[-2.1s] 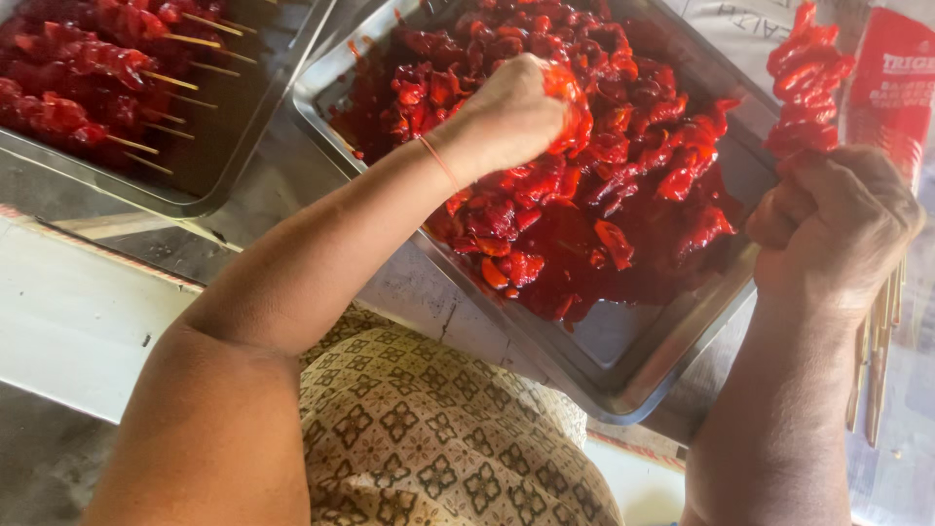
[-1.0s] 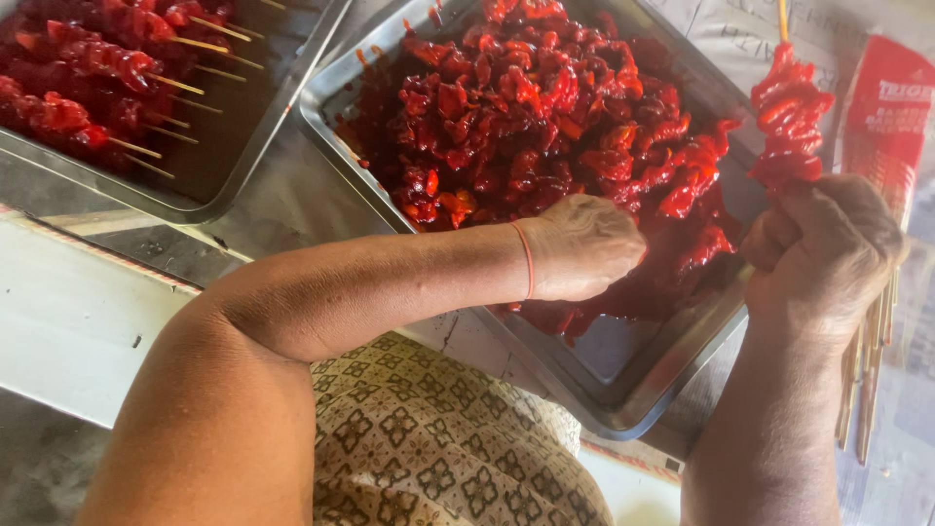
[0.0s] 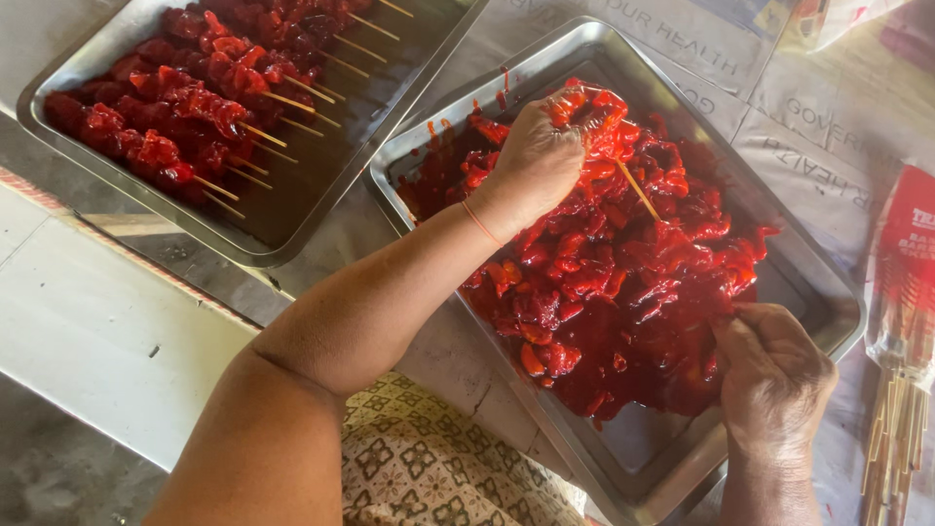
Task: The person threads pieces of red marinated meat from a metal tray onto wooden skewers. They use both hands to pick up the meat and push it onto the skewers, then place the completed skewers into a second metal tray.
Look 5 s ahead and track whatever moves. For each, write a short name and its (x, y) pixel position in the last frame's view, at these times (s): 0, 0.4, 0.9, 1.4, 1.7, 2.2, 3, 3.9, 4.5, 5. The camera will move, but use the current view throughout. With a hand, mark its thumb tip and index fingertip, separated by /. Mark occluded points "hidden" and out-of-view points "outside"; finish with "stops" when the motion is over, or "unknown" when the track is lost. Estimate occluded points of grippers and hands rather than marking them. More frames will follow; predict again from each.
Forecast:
wooden skewer with red meat: (684, 263) (685, 264) (683, 261) (681, 261) (677, 259) (674, 254) (658, 251) (851, 230) (880, 226) (819, 230)
piece of red marinated meat: (605, 134) (617, 135) (614, 132) (617, 139) (626, 142) (631, 141) (627, 151) (852, 169) (877, 167) (813, 178)
left hand: (598, 113)/(618, 101) (622, 132)/(636, 123) (617, 133)/(636, 122) (598, 136)/(618, 108) (616, 140)/(635, 119) (614, 143)/(644, 98) (626, 155)/(650, 128) (679, 239)/(686, 224) (700, 335)/(685, 340) (626, 156)/(627, 164)
right hand: (725, 312)/(723, 311) (723, 312)/(722, 312) (723, 316)/(715, 310) (723, 315)/(713, 313) (713, 315)/(708, 315) (710, 310)/(703, 315) (684, 313)/(675, 311) (851, 305)/(852, 321) (881, 307)/(881, 317) (825, 307)/(834, 317)

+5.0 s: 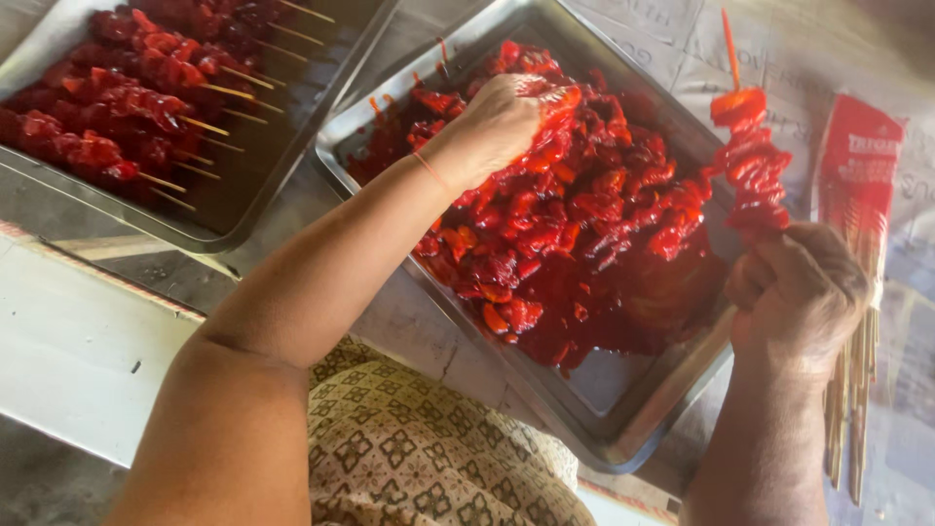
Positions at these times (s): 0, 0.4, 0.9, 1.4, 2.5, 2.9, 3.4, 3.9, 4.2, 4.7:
wooden skewer with red meat: (749, 161) (704, 175) (660, 187) (762, 160) (752, 159) (641, 177) (631, 188) (636, 185) (636, 186) (629, 183)
piece of red marinated meat: (738, 110) (686, 127) (639, 150) (750, 109) (737, 108) (617, 151) (607, 161) (613, 156) (613, 160) (605, 153)
piece of red marinated meat: hidden hidden hidden hidden (567, 111) (536, 82) (547, 84) (554, 88) (548, 86) (556, 87)
left hand: (562, 114)/(565, 122) (518, 122)/(518, 117) (510, 87)/(509, 59) (622, 210)/(626, 215) (562, 121)/(575, 117) (518, 79)/(545, 54) (548, 75)/(560, 57) (529, 85)/(561, 56) (542, 74)/(560, 56) (531, 82)/(566, 60)
right hand: (764, 235)/(773, 243) (738, 243)/(744, 241) (716, 251)/(706, 249) (786, 235)/(786, 244) (771, 235)/(770, 234) (699, 247)/(690, 238) (687, 246)/(678, 243) (687, 250)/(677, 247) (693, 252)/(683, 245) (677, 244)/(672, 247)

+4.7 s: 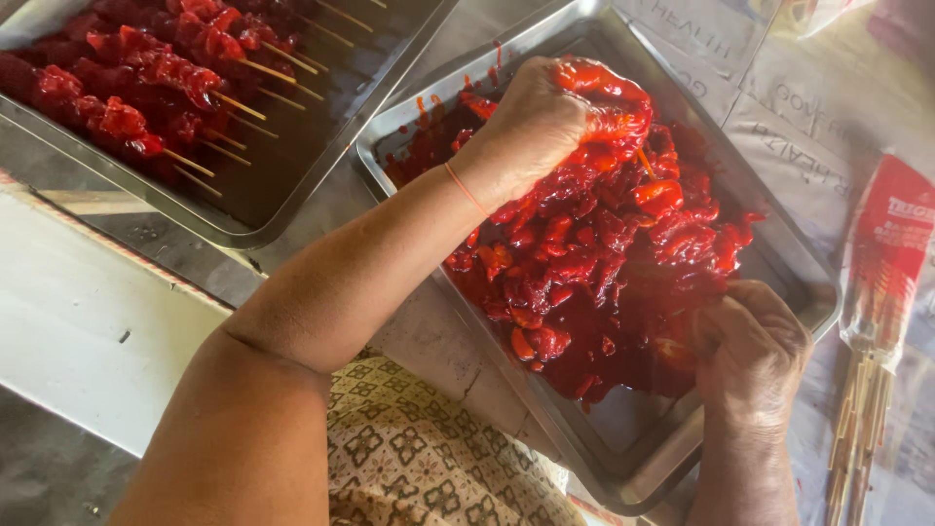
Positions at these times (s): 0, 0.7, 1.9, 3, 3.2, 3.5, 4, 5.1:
wooden skewer with red meat: (678, 229) (649, 228) (820, 194) (850, 200) (834, 198) (820, 204) (844, 203) (706, 230)
piece of red marinated meat: (657, 196) (632, 194) (820, 159) (850, 151) (832, 159) (813, 169) (843, 167) hidden
piece of red marinated meat: (624, 126) (627, 114) (825, 118) (846, 121) (834, 119) (812, 132) (843, 129) (684, 171)
piece of red marinated meat: hidden hidden hidden hidden hidden hidden (620, 152) (607, 97)
left hand: (598, 117)/(639, 102) (638, 79)/(641, 115) (650, 210)/(652, 217) (687, 247)/(682, 246) (685, 287)/(686, 285) (662, 258)/(661, 261) (598, 169)/(608, 158) (610, 91)/(623, 66)
right hand: (719, 298)/(714, 300) (676, 300)/(668, 300) (818, 290)/(825, 302) (852, 290)/(858, 302) (846, 296)/(846, 306) (838, 294)/(840, 304) (848, 289)/(849, 291) (758, 313)/(747, 309)

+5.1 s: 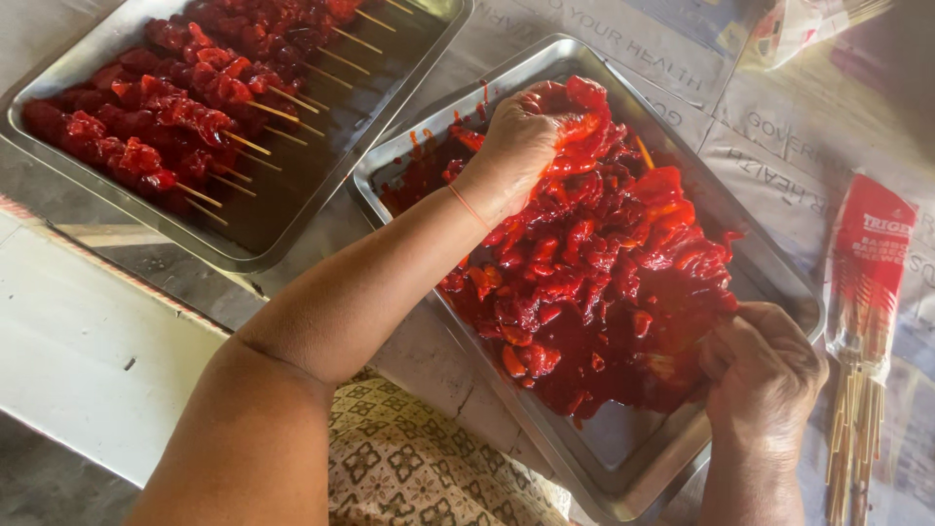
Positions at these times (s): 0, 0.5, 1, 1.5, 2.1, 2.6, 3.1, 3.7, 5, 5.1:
wooden skewer with red meat: (681, 241) (657, 242) (652, 237) (651, 232) (648, 226) (648, 217) (645, 215) (643, 215) (722, 191) (724, 194)
piece of red marinated meat: (657, 187) (634, 195) (632, 190) hidden hidden hidden hidden hidden hidden hidden
piece of red marinated meat: (583, 120) (600, 119) (610, 115) (615, 131) (623, 133) (628, 136) (626, 148) (627, 148) (725, 112) (724, 115)
left hand: (585, 115)/(596, 92) (598, 115)/(595, 94) (615, 121)/(605, 104) (614, 128)/(621, 113) (614, 112)/(621, 97) (619, 118)/(630, 119) (611, 118)/(630, 109) (616, 126)/(643, 136) (686, 227)/(701, 185) (664, 242)/(705, 229)
right hand: (733, 319)/(722, 315) (709, 318)/(700, 313) (699, 311)/(693, 310) (689, 305)/(680, 309) (688, 305)/(682, 306) (689, 304)/(682, 304) (681, 308)/(678, 306) (673, 306)/(668, 306) (746, 302)/(737, 305) (743, 302)/(742, 307)

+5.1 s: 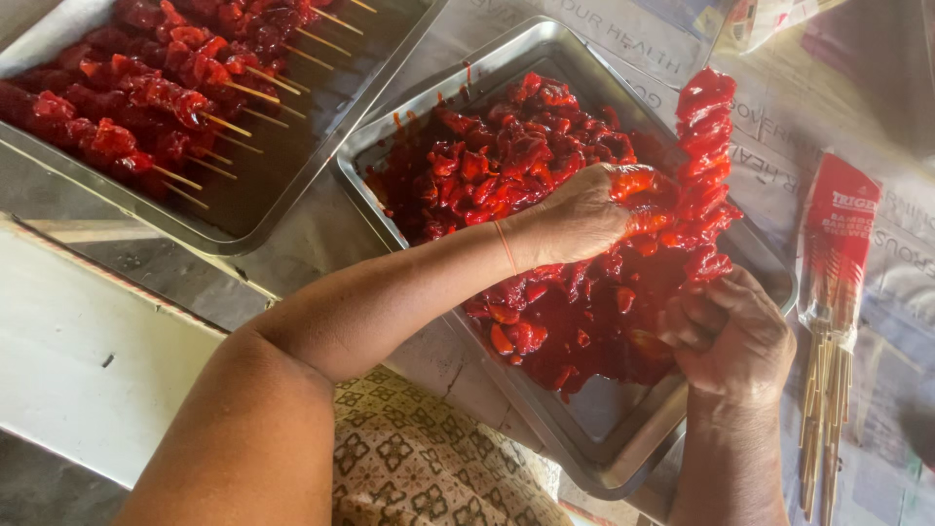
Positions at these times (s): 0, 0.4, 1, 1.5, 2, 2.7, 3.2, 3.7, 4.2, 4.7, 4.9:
wooden skewer with red meat: (704, 178) (705, 177) (695, 182) (694, 239) (733, 168) (653, 125) (307, 11) (296, 28) (265, 40) hidden hidden
piece of red marinated meat: (706, 99) (707, 96) (690, 106) (709, 96) (729, 86) (619, 57) hidden hidden hidden hidden hidden
left hand: (647, 225)/(686, 212) (639, 207)/(634, 135) (643, 231)/(650, 213) (736, 165)/(715, 172) (601, 9)/(614, 12) (441, 88)/(461, 73) outside (241, 16)/outside (252, 37)/(277, 10) (393, 89)/(381, 101) (498, 160)/(534, 126)
right hand: (722, 283)/(721, 288) (727, 280)/(730, 296) (725, 279)/(741, 303) (707, 285)/(704, 277) (753, 279)/(757, 284) (711, 216)/(701, 215) (393, 56)/(386, 65) (362, 52)/(351, 54) (323, 9)/(326, 6) (645, 233)/(645, 201) (809, 352)/(852, 324)

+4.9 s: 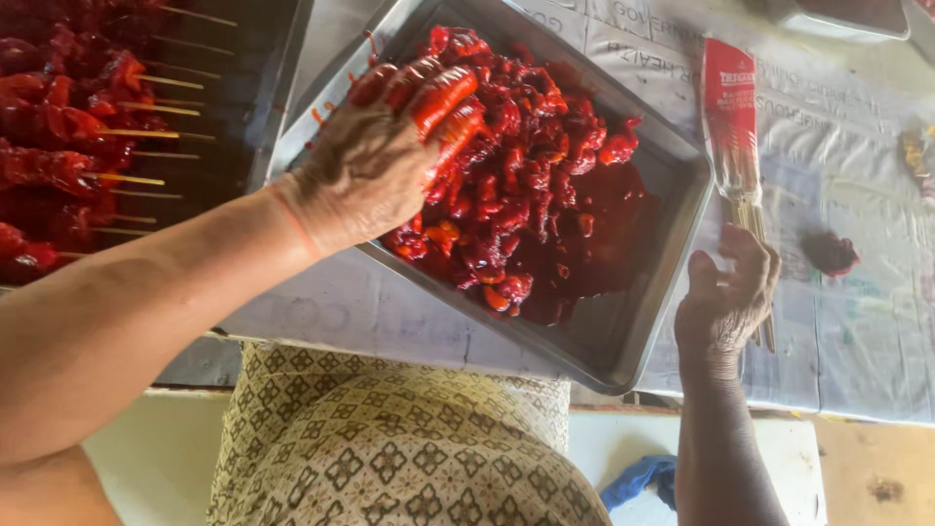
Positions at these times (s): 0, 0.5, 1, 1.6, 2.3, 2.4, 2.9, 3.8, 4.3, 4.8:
metal tray of loose marinated meat: (504, 183) (513, 182) (477, 183) (447, 179) stops
red packet of bamboo skewers: (738, 175) (738, 175) (738, 175) (738, 175) (730, 178) (726, 175) (725, 176) (692, 169) stops
bare wooden skewer: hidden hidden hidden hidden hidden hidden hidden (717, 264) (731, 263) (831, 209)
left hand: (429, 152)/(458, 114) (491, 190)/(502, 135) (485, 221)/(487, 170) (438, 205)/(449, 160) (441, 203)/(445, 159) (440, 202)/(442, 159) (448, 200)/(448, 160) (442, 184)/(444, 149) (434, 156)/(434, 142) (504, 82)/(511, 81)
right hand: (699, 256)/(723, 227) (655, 226)/(708, 193) (642, 186)/(685, 147) (675, 184)/(695, 170) (756, 252)/(791, 254) (749, 217)/(788, 219) (698, 182)/(745, 151) (731, 288)/(739, 261) (742, 286)/(746, 297) (804, 289)/(795, 277)

